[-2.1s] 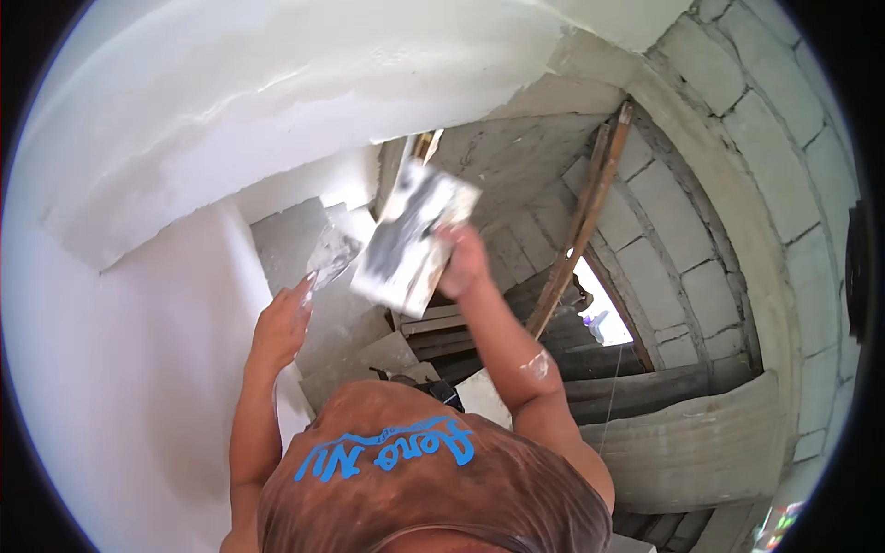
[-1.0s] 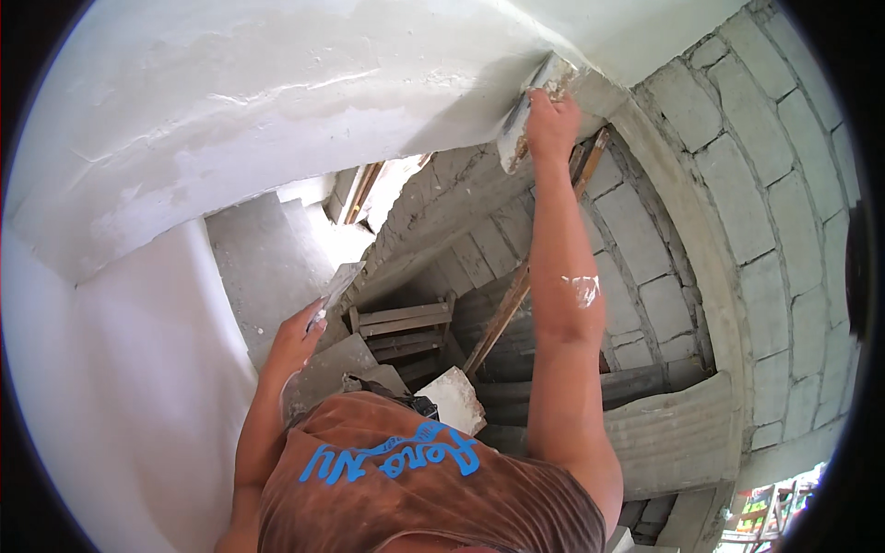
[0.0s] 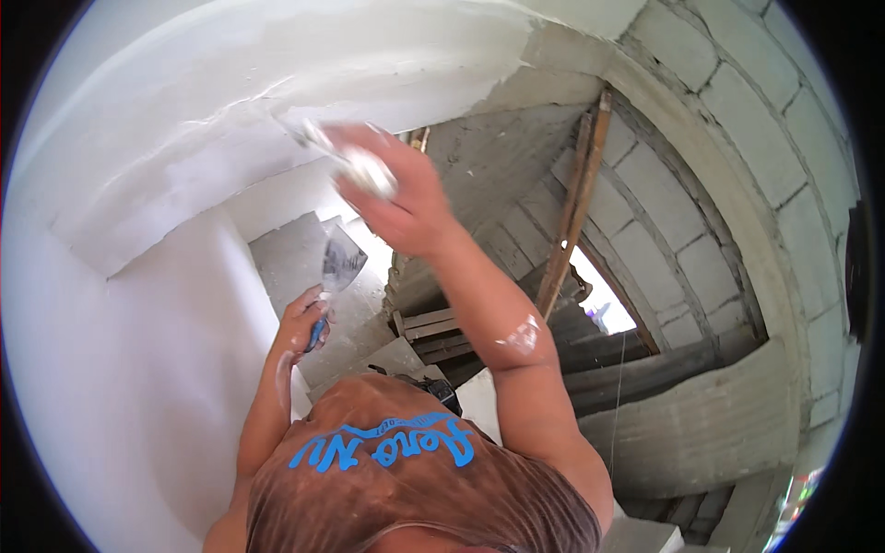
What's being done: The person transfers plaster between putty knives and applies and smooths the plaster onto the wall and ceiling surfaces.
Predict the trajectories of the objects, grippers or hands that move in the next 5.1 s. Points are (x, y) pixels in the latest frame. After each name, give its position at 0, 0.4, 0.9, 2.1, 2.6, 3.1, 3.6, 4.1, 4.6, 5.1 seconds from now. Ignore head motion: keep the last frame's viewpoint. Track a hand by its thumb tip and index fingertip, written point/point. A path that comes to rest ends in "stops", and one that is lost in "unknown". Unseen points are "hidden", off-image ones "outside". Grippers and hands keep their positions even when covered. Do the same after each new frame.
rectangular steel plastering trowel: (336, 155) (381, 231) (406, 224) (361, 37) (304, 188) (341, 257) (234, 251) (84, 142) (144, 100) (284, 202)
blue-handled putty knife: (335, 276) (296, 282) (309, 254) (337, 271) (299, 292) (270, 357) (243, 388) (314, 380) (295, 351) (308, 372)
left hand: (327, 303)/(331, 288) (272, 317)/(293, 299) (299, 299)/(300, 269) (327, 299)/(327, 280) (295, 319)/(296, 300) (285, 401)/(293, 370) (279, 422)/(248, 408) (343, 407)/(319, 397) (322, 385)/(298, 371) (337, 388)/(317, 384)
right hand: (338, 181)/(328, 135) (399, 248)/(383, 233) (430, 196)/(423, 194) (331, 63)/(365, 53) (315, 237)/(301, 189) (354, 252)/(337, 240) (263, 252)/(209, 254) (110, 165)/(103, 184) (170, 130)/(158, 138) (319, 206)/(277, 217)

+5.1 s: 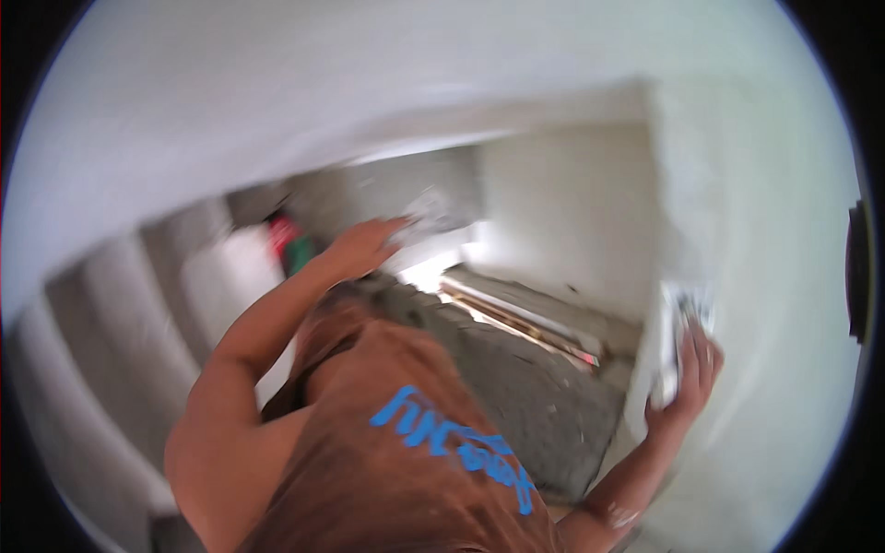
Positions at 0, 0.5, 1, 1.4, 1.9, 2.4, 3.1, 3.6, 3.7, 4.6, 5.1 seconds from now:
rectangular steel plastering trowel: (684, 339) (451, 201) (276, 205) (243, 297) (255, 278) (233, 271) (257, 290) (244, 304) (236, 292) (232, 326) (242, 413)
blue-handled putty knife: (422, 218) (235, 343) (298, 372) (328, 355) (329, 345) (264, 325) (285, 314) (245, 326) (233, 332) (186, 365) (231, 440)
left hand: (396, 247)/(402, 222) (248, 349)/(247, 350) (304, 374)/(313, 371) (339, 358)/(346, 354) (340, 348)/(346, 344) (280, 337)/(288, 332) (293, 322)/(301, 318) (256, 340)/(265, 336) (248, 353)/(255, 347) (226, 405)/(194, 396) (262, 466)/(258, 446)
right hand: (666, 358)/(679, 330) (467, 212)/(455, 192) (295, 202)/(272, 203) (253, 305)/(246, 317) (268, 284)/(269, 288) (243, 269)/(229, 263) (265, 290)/(259, 288) (260, 292)/(243, 306) (257, 283)/(239, 297) (228, 282)/(206, 285) (261, 387)/(236, 407)

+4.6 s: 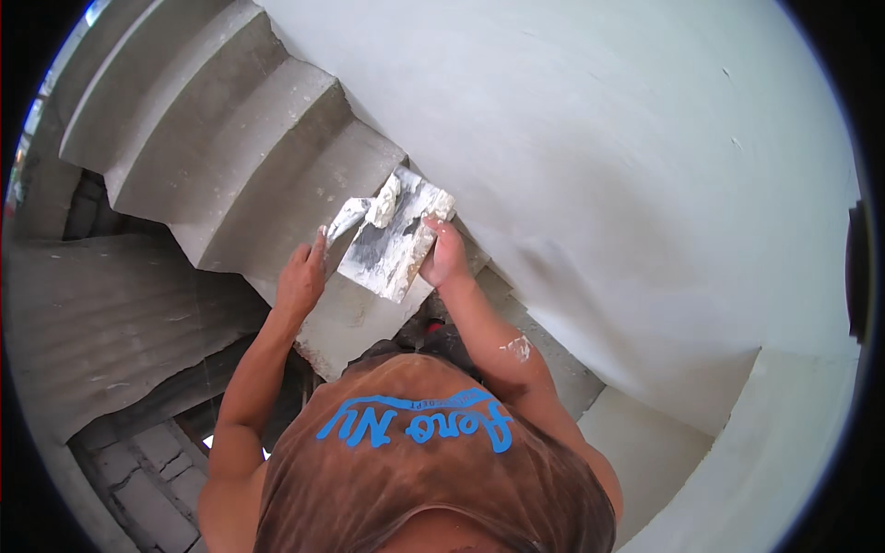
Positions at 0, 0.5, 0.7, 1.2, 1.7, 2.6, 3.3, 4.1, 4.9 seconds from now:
rectangular steel plastering trowel: (398, 238) (353, 252) (378, 241) (390, 273) (715, 369) hidden (661, 364) (603, 397) (790, 481)
blue-handled putty knife: (346, 221) (309, 265) (299, 280) (353, 243) (404, 272) (444, 280) (579, 329) (625, 362) (586, 379)
left hand: (325, 264)/(324, 235) (293, 296)/(307, 293) (276, 317)/(292, 310) (309, 279)/(316, 256) (381, 289)/(390, 271) (418, 292)/(429, 276) (545, 318)/(552, 329) (588, 318)/(619, 323) (555, 364)/(582, 362)
right hand: (428, 220)/(416, 208) (377, 262)/(361, 242) (388, 253)/(379, 234) (413, 247)/(399, 243) (723, 413)/(717, 392) (759, 501)/(764, 480) (642, 393)/(660, 365) (630, 422)/(642, 413) (766, 471)/(779, 448)

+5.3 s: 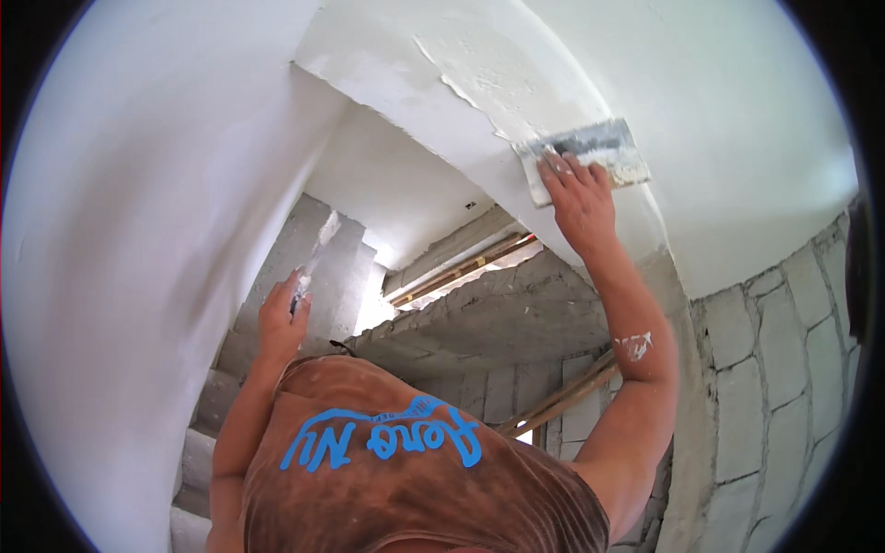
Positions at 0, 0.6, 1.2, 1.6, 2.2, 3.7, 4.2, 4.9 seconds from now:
rectangular steel plastering trowel: (582, 160) (491, 232) (476, 271) (592, 133) (592, 138) (441, 326) (549, 291) (625, 283)
blue-handled putty knife: (317, 253) (398, 241) (407, 214) (372, 243) (388, 254) (441, 286) (354, 269) (333, 281)
left hand: (306, 297)/(298, 271) (367, 271)/(385, 270) (362, 249)/(384, 219) (349, 281)/(351, 249) (362, 288)/(367, 257) (417, 297)/(417, 282) (330, 284)/(340, 265) (310, 298)/(318, 279)
right hand: (561, 186)/(548, 163) (503, 270)/(484, 237) (509, 254)/(508, 234) (576, 158)/(550, 130) (566, 168)/(548, 148) (481, 327)/(473, 313) (570, 298)/(570, 286) (637, 272)/(640, 270)

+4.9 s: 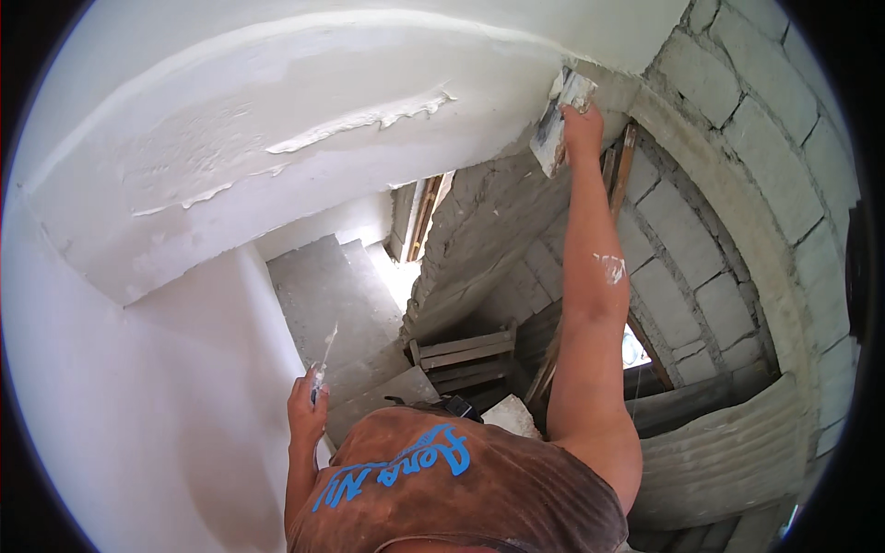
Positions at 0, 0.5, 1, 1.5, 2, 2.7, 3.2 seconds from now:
rectangular steel plastering trowel: (561, 120) (493, 124) (308, 162) (357, 293) (370, 307) (332, 330) (245, 214)
blue-handled putty knife: (325, 359) (326, 362) (338, 327) (297, 322) (322, 343) (283, 355) (242, 365)
left hand: (324, 388)/(315, 369) (332, 367)/(326, 345) (333, 360)/(324, 338) (292, 365)/(308, 356) (305, 380)/(294, 352) (295, 401)/(307, 389) (250, 412)/(258, 392)
right hand: (563, 102)/(566, 95) (489, 100)/(496, 87) (289, 150)/(317, 126) (383, 310)/(354, 312) (384, 275)/(376, 269) (371, 348)/(324, 350) (239, 231)/(254, 190)

